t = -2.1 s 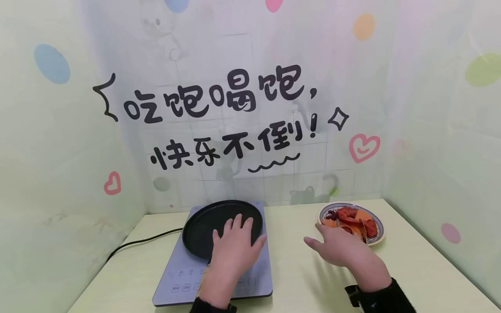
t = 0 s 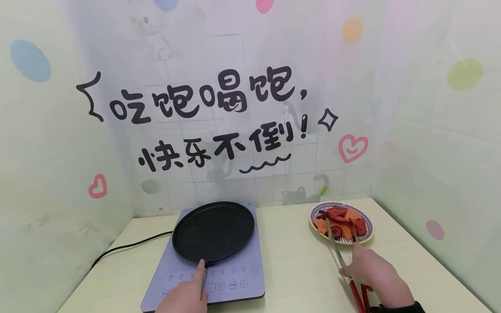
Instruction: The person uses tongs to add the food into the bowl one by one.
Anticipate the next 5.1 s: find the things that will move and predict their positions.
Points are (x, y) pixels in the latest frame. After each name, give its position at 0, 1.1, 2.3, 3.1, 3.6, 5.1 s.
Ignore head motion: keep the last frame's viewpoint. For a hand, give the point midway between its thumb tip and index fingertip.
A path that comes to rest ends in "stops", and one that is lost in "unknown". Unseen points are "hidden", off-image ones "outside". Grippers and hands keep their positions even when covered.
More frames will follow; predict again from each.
metal tongs with red handles: (349, 270) (362, 247) (364, 251) (360, 249) (343, 249) (268, 274)
red chicken wing: (340, 217) (340, 217) (340, 217) (335, 211) (315, 202) (221, 239)
right hand: (341, 258) (345, 233) (347, 240) (345, 237) (326, 235) (246, 266)

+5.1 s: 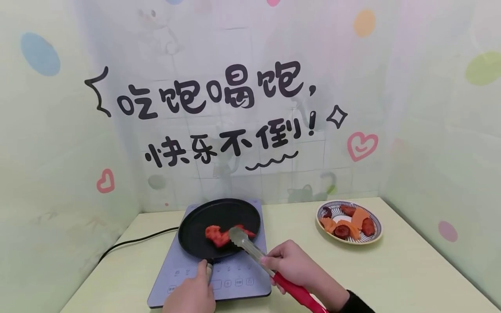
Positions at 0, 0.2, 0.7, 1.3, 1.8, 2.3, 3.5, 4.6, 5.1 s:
metal tongs with red handles: (276, 273) (272, 278) (277, 272) (299, 261) (315, 266) (316, 266) (313, 249) (400, 251) (400, 249)
right hand: (253, 264) (249, 269) (254, 263) (274, 255) (287, 261) (289, 264) (287, 239) (376, 248) (375, 247)

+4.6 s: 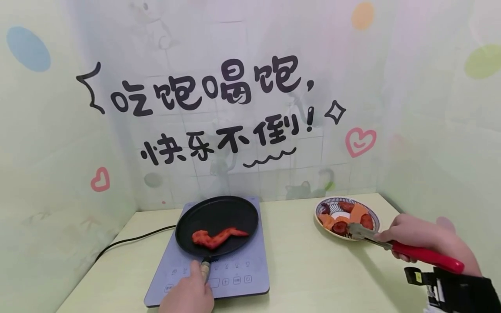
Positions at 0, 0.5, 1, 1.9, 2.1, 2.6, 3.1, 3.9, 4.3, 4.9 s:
metal tongs with red handles: (399, 248) (398, 246) (398, 233) (307, 249) (299, 254) (282, 258) (245, 253) (250, 253) (261, 250) (299, 245)
round red-brown mushroom: (340, 228) (340, 227) (341, 203) (259, 202) (252, 208) (239, 213) (209, 213) (217, 224) stops
right hand: (374, 245) (374, 244) (373, 230) (283, 238) (275, 245) (259, 250) (228, 247) (232, 248) (243, 245) (278, 236)

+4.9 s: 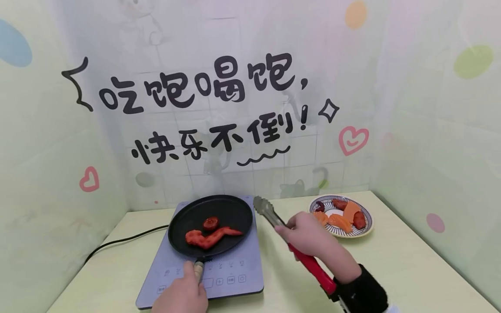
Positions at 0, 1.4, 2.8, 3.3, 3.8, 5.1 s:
metal tongs with red handles: (293, 244) (341, 232) (340, 235) (343, 230) (332, 226) (259, 244)
dark octopus piece and orange shrimp: (320, 214) (320, 214) (321, 213) (326, 206) (313, 197) (236, 220)
right hand: (272, 235) (327, 224) (326, 229) (323, 216) (317, 220) (245, 238)

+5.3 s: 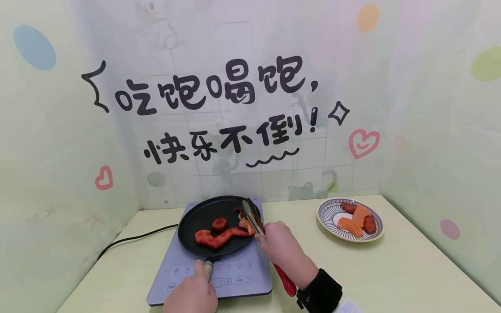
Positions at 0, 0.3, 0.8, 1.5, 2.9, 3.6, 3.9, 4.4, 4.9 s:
metal tongs with red handles: (268, 246) (268, 246) (278, 246) (275, 257) (279, 217) (370, 228) (406, 238) (413, 246) (412, 249)
right hand: (254, 239) (254, 239) (260, 239) (259, 253) (261, 213) (355, 231) (392, 240) (397, 248) (392, 251)

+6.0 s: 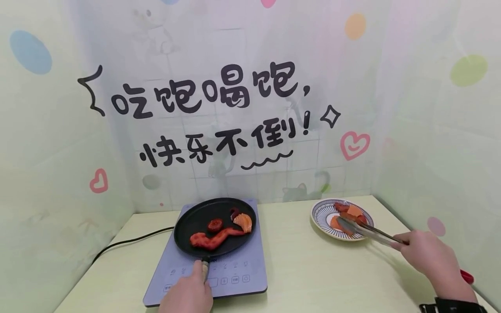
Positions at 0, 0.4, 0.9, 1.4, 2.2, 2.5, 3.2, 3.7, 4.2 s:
metal tongs with red handles: (399, 243) (392, 237) (338, 236) (316, 237) (277, 228) (255, 224) (234, 225) (230, 230) (230, 230)
orange salmon slice and brown meat strip: (345, 223) (338, 208) (288, 216) (265, 218) (228, 214) (207, 209) (195, 216) (192, 223) (193, 223)
right hand: (382, 243) (375, 232) (328, 236) (306, 237) (270, 229) (248, 222) (233, 230) (225, 232) (226, 232)

